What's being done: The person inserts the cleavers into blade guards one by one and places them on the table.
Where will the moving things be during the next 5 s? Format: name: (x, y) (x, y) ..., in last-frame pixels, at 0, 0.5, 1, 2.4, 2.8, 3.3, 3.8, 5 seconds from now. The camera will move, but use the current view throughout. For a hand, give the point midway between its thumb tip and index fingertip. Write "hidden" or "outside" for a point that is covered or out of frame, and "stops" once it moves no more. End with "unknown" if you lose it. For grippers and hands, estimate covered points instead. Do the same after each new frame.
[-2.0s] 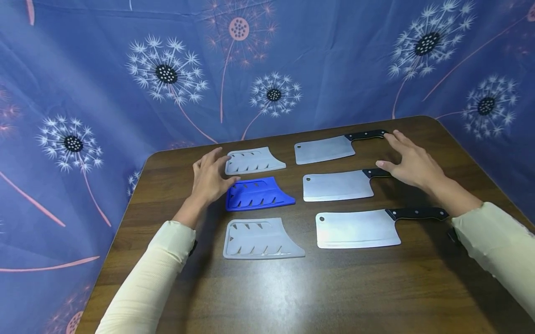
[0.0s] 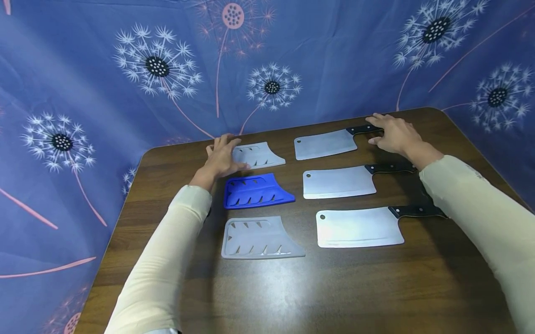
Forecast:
white blade guard: (253, 157) (253, 157) (254, 157) (251, 155) (248, 152) (245, 148) (248, 146) (249, 144)
black-handled steel cleaver: (344, 139) (344, 139) (345, 139) (342, 141) (343, 131) (350, 123) (352, 124) (360, 126)
right hand: (375, 126) (373, 128) (373, 125) (380, 131) (382, 125) (392, 119) (396, 119) (409, 117)

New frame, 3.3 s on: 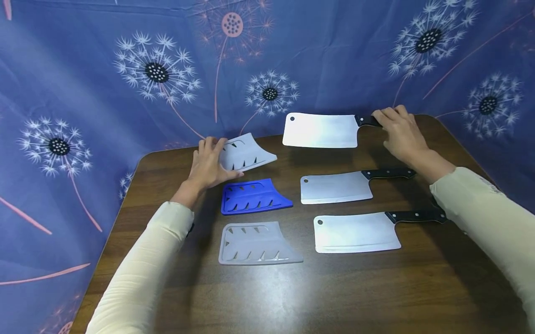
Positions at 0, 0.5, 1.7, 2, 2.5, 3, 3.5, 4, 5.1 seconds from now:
white blade guard: (243, 153) (247, 151) (247, 149) (246, 150) (246, 151) (248, 151) (249, 154) (254, 155) (274, 155)
black-handled steel cleaver: (346, 129) (348, 130) (356, 131) (355, 132) (356, 133) (355, 136) (352, 140) (343, 143) (312, 149)
left hand: (239, 157) (240, 154) (241, 151) (239, 151) (240, 152) (241, 152) (243, 155) (249, 155) (270, 155)
right hand: (387, 125) (391, 125) (404, 123) (402, 123) (404, 123) (404, 124) (403, 126) (391, 130) (355, 138)

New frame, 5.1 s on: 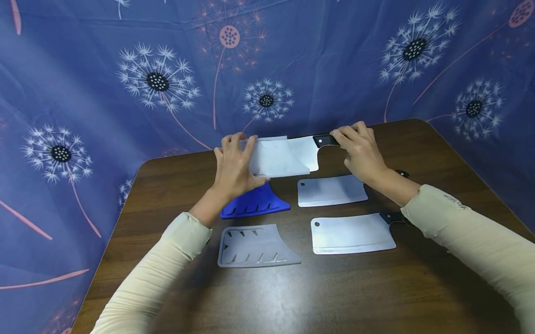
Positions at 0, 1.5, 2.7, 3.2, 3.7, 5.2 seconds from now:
black-handled steel cleaver: (307, 152) (298, 152) (295, 159) stops
left hand: (266, 158) (274, 157) (274, 165) (273, 166) (271, 162) (255, 200)
right hand: (348, 140) (331, 141) (324, 149) (323, 151) (326, 150) (375, 174)

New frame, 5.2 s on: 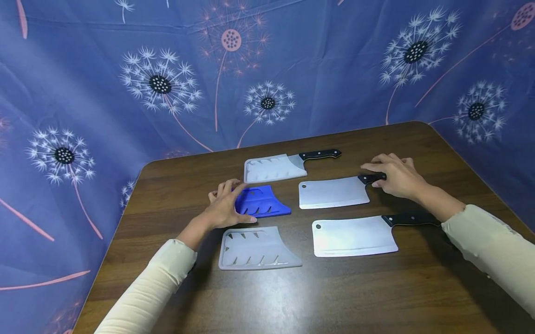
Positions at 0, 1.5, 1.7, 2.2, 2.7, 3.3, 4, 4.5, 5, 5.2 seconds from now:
blue blade guard: (256, 202) (257, 203) (257, 203) (259, 199) (257, 186) (257, 179) stops
black-handled steel cleaver: (354, 189) (356, 190) (357, 190) (361, 179) (363, 169) (366, 163) stops
left hand: (257, 202) (258, 204) (258, 204) (259, 199) (257, 187) (255, 182) stops
right hand: (376, 176) (380, 181) (383, 181) (388, 168) (392, 160) (399, 154) stops

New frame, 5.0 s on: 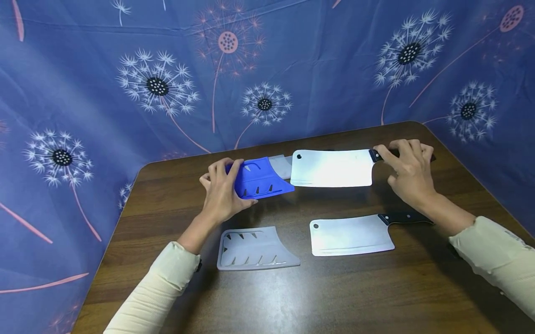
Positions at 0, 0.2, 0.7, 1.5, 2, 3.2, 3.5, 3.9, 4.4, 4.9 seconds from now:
blue blade guard: (256, 180) (256, 180) (254, 179) (254, 179) (253, 184) (266, 187) stops
black-handled steel cleaver: (361, 165) (361, 165) (360, 166) (361, 166) (357, 169) (338, 174) (333, 174) stops
left hand: (254, 182) (254, 183) (253, 182) (253, 182) (252, 187) (265, 189) stops
right hand: (393, 157) (393, 158) (394, 158) (395, 159) (389, 162) (367, 163) (363, 162) (359, 160) stops

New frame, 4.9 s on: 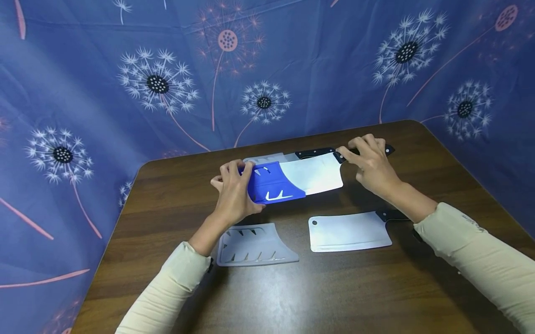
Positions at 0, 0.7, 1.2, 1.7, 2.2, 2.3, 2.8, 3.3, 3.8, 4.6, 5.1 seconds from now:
blue blade guard: (266, 183) (266, 183) (264, 184) (265, 184) (266, 189) (267, 189) (275, 193) (280, 193) (283, 196) (282, 200) (281, 201)
black-handled steel cleaver: (330, 168) (330, 166) (327, 167) (327, 168) (326, 169) (326, 171) (316, 180) (307, 181) (308, 185) (305, 190) (305, 192)
left hand: (264, 187) (264, 187) (263, 187) (263, 187) (266, 190) (266, 191) (274, 193) (280, 194) (282, 197) (283, 202) (283, 203)
right hand: (358, 154) (357, 151) (354, 152) (353, 152) (352, 152) (350, 154) (341, 166) (328, 171) (328, 176) (324, 183) (322, 184)

